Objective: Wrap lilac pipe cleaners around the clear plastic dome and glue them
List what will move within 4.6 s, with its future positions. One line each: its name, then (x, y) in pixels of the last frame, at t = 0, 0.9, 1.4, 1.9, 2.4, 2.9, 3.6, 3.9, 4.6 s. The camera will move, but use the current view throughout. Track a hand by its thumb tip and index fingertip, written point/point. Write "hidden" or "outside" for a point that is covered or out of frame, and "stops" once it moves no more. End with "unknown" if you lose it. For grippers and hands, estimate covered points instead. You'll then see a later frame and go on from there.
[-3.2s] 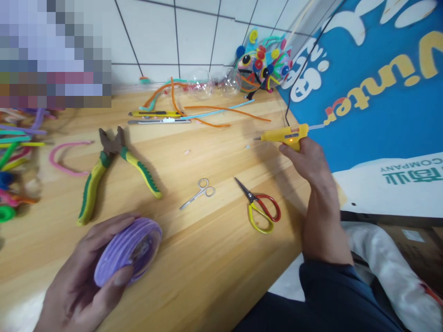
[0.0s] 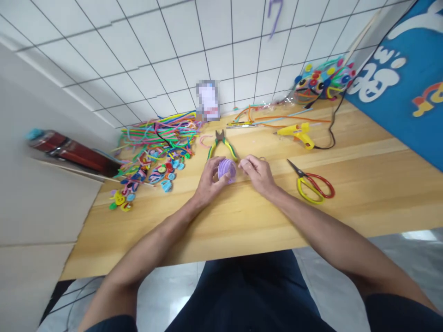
right hand: (240, 159)/(240, 169) (234, 175)/(232, 165) (232, 175)/(232, 165) (232, 181)/(234, 170) (232, 182)/(233, 170) (233, 183)/(233, 171) (230, 180)/(233, 170) (228, 181)/(232, 172) (231, 178)/(230, 168)

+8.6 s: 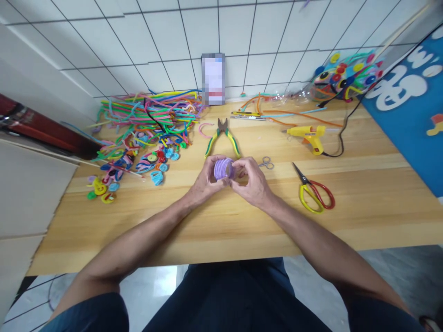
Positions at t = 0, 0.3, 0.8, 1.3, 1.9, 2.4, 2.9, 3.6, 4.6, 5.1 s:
clear plastic dome wrapped in lilac pipe cleaners: (224, 169) (223, 169) (224, 167) (225, 167) (224, 167) (224, 167) (224, 168) (225, 168) (224, 166) (219, 180)
left hand: (231, 180)/(224, 160) (230, 177)/(224, 160) (232, 181)/(225, 157) (230, 182)/(223, 154) (230, 177)/(224, 153) (230, 178)/(224, 155) (231, 180)/(228, 157) (231, 181)/(228, 158) (231, 177)/(225, 154) (273, 266)/(282, 230)
right hand: (231, 178)/(232, 168) (230, 179)/(231, 168) (231, 177)/(233, 166) (235, 171)/(234, 161) (229, 176)/(233, 164) (231, 176)/(233, 165) (232, 174)/(234, 164) (231, 169)/(236, 162) (260, 171)/(257, 168) unknown

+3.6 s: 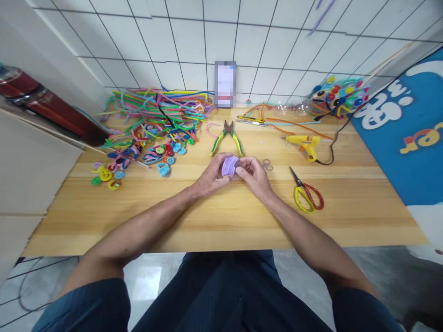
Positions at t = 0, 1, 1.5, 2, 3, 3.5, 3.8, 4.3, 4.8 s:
clear plastic dome wrapped in lilac pipe cleaners: (230, 166) (229, 164) (227, 175) (227, 175) (227, 175) (232, 163) (228, 155) (227, 152) (232, 148)
yellow hot glue gun: (305, 143) (305, 143) (305, 143) (305, 143) (305, 143) (304, 142) (304, 141) (274, 138) (270, 133)
left hand: (235, 178)/(233, 157) (234, 175)/(231, 153) (270, 253)/(280, 222) (187, 197)/(181, 175) (210, 194)/(204, 165) (234, 175)/(231, 154) (231, 168)/(230, 147) (231, 168)/(229, 144) (234, 163)/(232, 141)
right hand: (236, 167)/(240, 162) (264, 169)/(261, 168) unknown

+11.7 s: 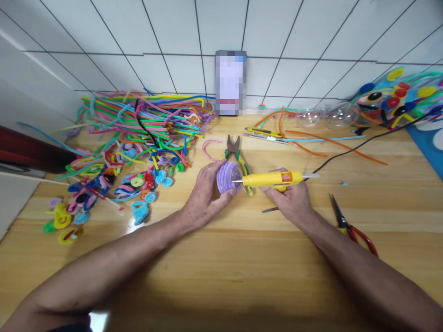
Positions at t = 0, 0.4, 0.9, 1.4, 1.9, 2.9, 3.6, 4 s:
yellow hot glue gun: (274, 179) (275, 178) (275, 177) (275, 179) (275, 178) (275, 176) (353, 165) (341, 169)
right hand: (260, 184)/(263, 182) (261, 183)/(263, 180) (261, 182)/(265, 180) (262, 184)/(265, 181) (261, 184)/(264, 182) (260, 182)/(264, 182) (344, 173)/(347, 179) (334, 183)/(344, 180)

